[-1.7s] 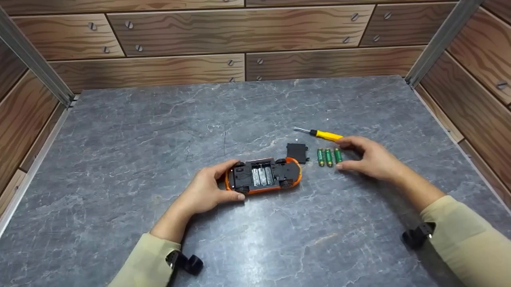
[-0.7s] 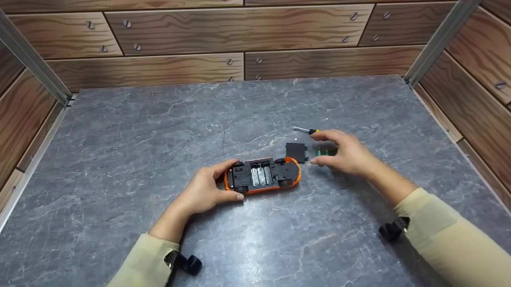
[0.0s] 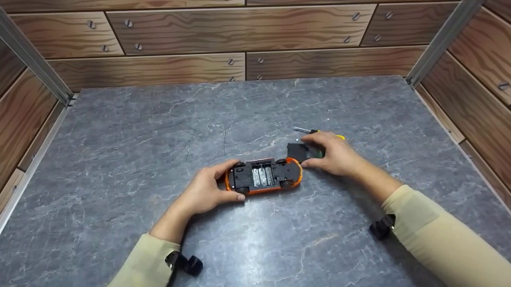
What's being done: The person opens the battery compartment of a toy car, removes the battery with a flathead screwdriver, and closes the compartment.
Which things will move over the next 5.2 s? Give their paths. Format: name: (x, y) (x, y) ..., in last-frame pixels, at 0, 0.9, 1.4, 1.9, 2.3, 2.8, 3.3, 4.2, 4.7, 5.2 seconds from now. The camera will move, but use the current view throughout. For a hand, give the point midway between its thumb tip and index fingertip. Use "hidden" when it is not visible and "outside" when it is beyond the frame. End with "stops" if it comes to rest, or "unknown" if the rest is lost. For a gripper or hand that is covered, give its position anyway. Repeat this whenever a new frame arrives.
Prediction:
black battery cover: (298, 152) (298, 152) (303, 147) (311, 141) (302, 143) (279, 160) (268, 170) (265, 173) stops
right hand: (308, 155) (308, 155) (313, 151) (320, 146) (311, 149) (290, 163) (280, 173) (276, 176) stops

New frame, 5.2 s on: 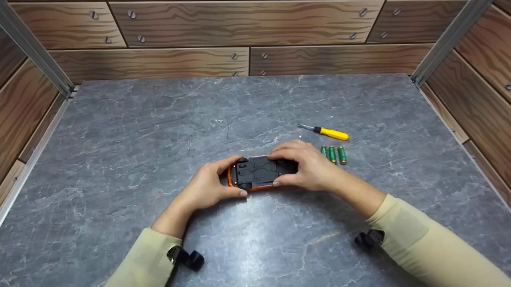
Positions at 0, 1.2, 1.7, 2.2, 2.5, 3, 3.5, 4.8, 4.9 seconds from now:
orange toy car: (267, 173) (267, 173) (266, 172) (268, 172) (267, 172) (268, 172) (268, 173) (271, 140) (271, 136)
left hand: (253, 178) (253, 177) (253, 177) (252, 176) (245, 178) (245, 182) (244, 180) (242, 143) (242, 139)
right hand: (278, 174) (280, 172) (299, 169) (302, 175) (302, 175) (303, 176) (303, 176) (315, 143) (315, 139)

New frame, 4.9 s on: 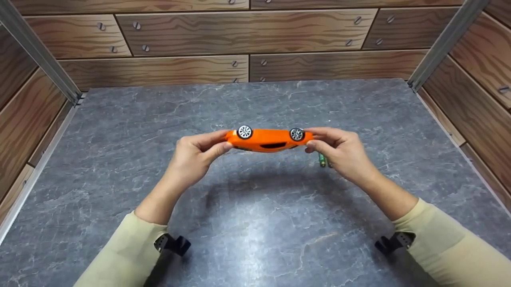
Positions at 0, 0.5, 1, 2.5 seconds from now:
orange toy car: (269, 140) (268, 137) (264, 145) (262, 156)
left hand: (241, 142) (240, 138) (241, 144) (241, 154)
right hand: (312, 142) (310, 136) (303, 144) (297, 156)

